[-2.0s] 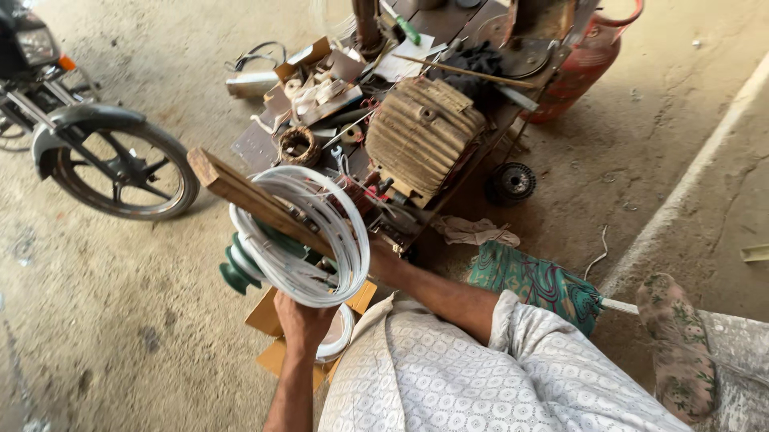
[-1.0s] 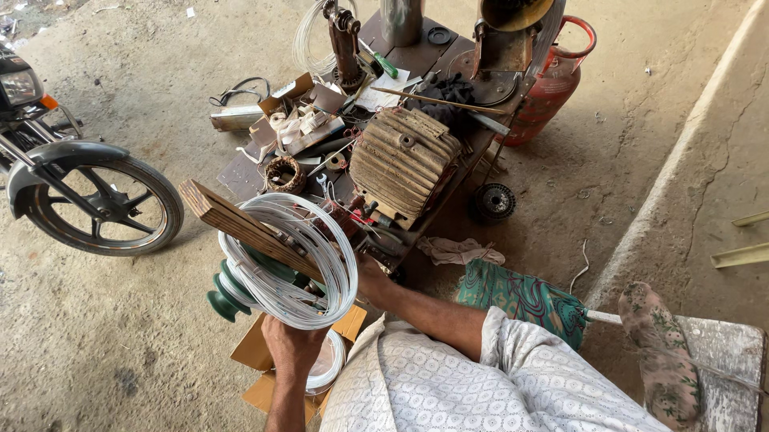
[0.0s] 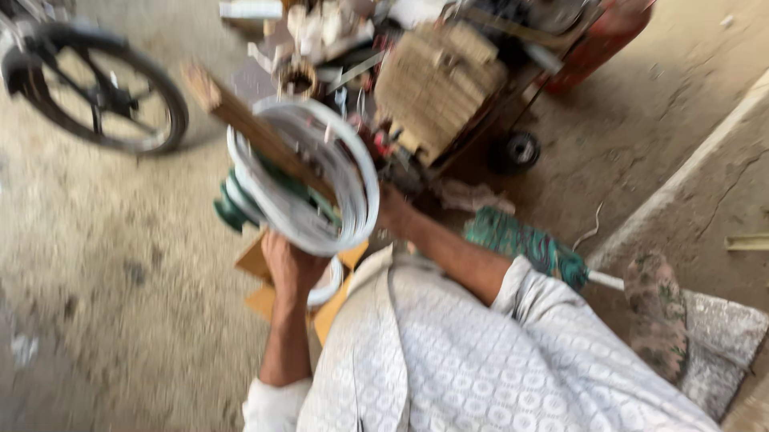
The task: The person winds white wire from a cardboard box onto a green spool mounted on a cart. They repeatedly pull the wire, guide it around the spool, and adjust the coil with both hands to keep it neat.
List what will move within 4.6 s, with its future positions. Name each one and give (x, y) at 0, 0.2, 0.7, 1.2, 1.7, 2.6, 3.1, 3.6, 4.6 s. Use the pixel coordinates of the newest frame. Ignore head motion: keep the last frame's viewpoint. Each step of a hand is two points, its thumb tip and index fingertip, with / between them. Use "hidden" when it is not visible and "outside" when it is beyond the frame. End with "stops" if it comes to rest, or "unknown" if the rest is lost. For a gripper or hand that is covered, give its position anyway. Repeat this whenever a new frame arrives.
large white wire coil bundle: (308, 176) (308, 176) (308, 176) (308, 176) (308, 176) (341, 179) (333, 164) (327, 130) (326, 88)
small white wire coil bundle: (245, 196) (245, 196) (245, 196) (245, 196) (258, 198) (279, 203) (285, 202) (282, 203) (294, 199)
wooden winding arm with green spool: (270, 144) (270, 144) (270, 144) (270, 144) (265, 158) (297, 143) (293, 140) (280, 138) (270, 147)
thin metal crank handle: hidden hidden (407, 167) (380, 155) (392, 166) hidden hidden hidden hidden
left hand: (340, 238)/(314, 218) (344, 243)/(321, 224) (339, 248)/(316, 222) (340, 245)/(314, 222) (334, 258)/(312, 237) (359, 230)/(334, 221) (362, 229)/(344, 218) (365, 228)/(346, 216) (363, 228)/(348, 204)
right hand: (350, 209)/(348, 191) (363, 215)/(359, 206) (414, 183)/(413, 177) (391, 176)/(385, 171) (406, 168)/(405, 163) (355, 241)/(366, 209) (371, 232)/(382, 217) (360, 202)/(380, 191) (358, 182)/(375, 174)

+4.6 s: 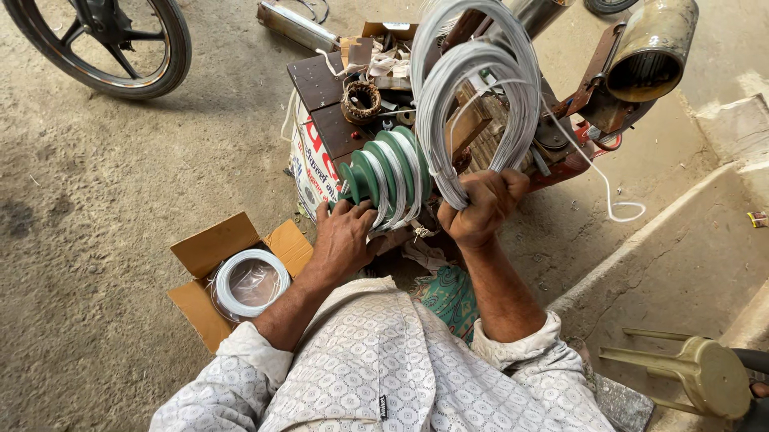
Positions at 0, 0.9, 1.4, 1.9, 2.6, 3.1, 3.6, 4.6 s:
large white wire coil bundle: (476, 102) (457, 147) (513, 165) (544, 177) (505, 144) (465, 109) (461, 123) (421, 100)
green stepped half spool: hidden hidden hidden hidden (386, 220) (395, 227) (390, 237) (397, 228)
wooden winding arm with green spool: (463, 126) (463, 126) (450, 126) (453, 137) (437, 149) (442, 154) (431, 151) (431, 151)
left hand: (381, 240)/(375, 213) (385, 241)/(377, 211) (398, 235)/(376, 216) (395, 238)/(375, 217) (399, 244)/(381, 220) (410, 231)/(386, 214) (399, 261)/(379, 227) (392, 217)/(386, 211)
right hand: (453, 186)/(466, 186) (416, 224)/(429, 205) (446, 219)/(455, 212) (460, 221)/(463, 222) (439, 195)/(445, 195) (422, 167)/(431, 171) (418, 191)/(440, 177) (397, 171)/(418, 173)

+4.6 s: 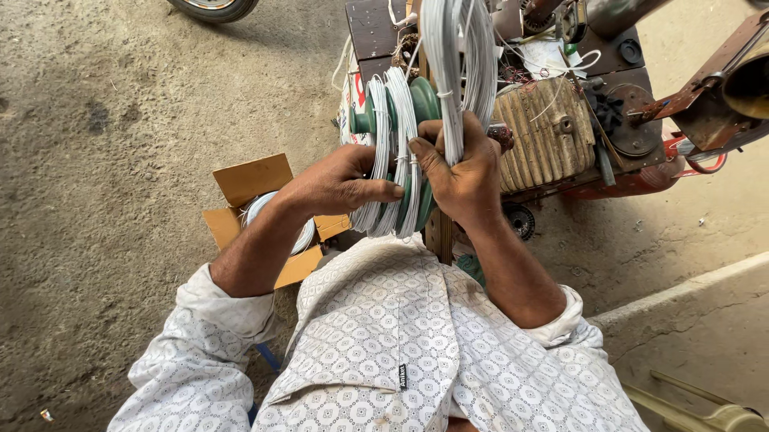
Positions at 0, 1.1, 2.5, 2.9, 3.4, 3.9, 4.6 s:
large white wire coil bundle: (459, 66) (452, 63) (418, 77) (478, 82) (461, 130) (374, 155) (323, 190)
small white wire coil bundle: (390, 154) (382, 148) (372, 175) (360, 195) (321, 211) (297, 236) (285, 247)
green stepped half spool: (406, 204) (403, 194) (396, 205) (402, 219) (375, 236) (351, 256) (337, 254)
left hand: (401, 191)/(400, 183) (390, 186)/(392, 174) (400, 212)/(405, 205) (379, 225)/(388, 214) (345, 257)/(354, 240) (331, 286)/(334, 259) (323, 280)/(327, 264)
right hand: (416, 142)/(440, 149) (402, 144)/(416, 141) (390, 163)/(398, 149) (432, 156)/(456, 167) (434, 230)/(447, 217) (378, 253)/(377, 221) (352, 251)/(357, 229)

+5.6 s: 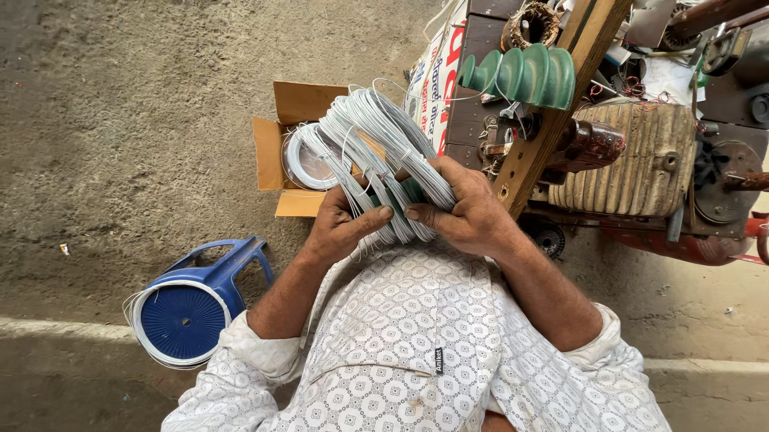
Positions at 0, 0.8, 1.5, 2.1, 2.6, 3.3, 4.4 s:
large white wire coil bundle: (402, 144) (410, 148) (419, 142) (412, 145) (409, 146) (401, 143) (426, 127)
small white wire coil bundle: (354, 174) (356, 166) (352, 154) (346, 155) (347, 155) (332, 145) (262, 163)
left hand: (384, 214)/(388, 195) (389, 216)/(398, 173) (394, 212)/(400, 174) (375, 172)/(378, 156) (378, 182)/(376, 146) (364, 177)/(369, 162) (316, 230)/(321, 155)
right hand: (404, 215)/(407, 178) (416, 222)/(418, 184) (421, 218)/(421, 174) (412, 219)/(412, 182) (408, 213)/(409, 180) (408, 210)/(409, 185) (431, 197)/(431, 168)

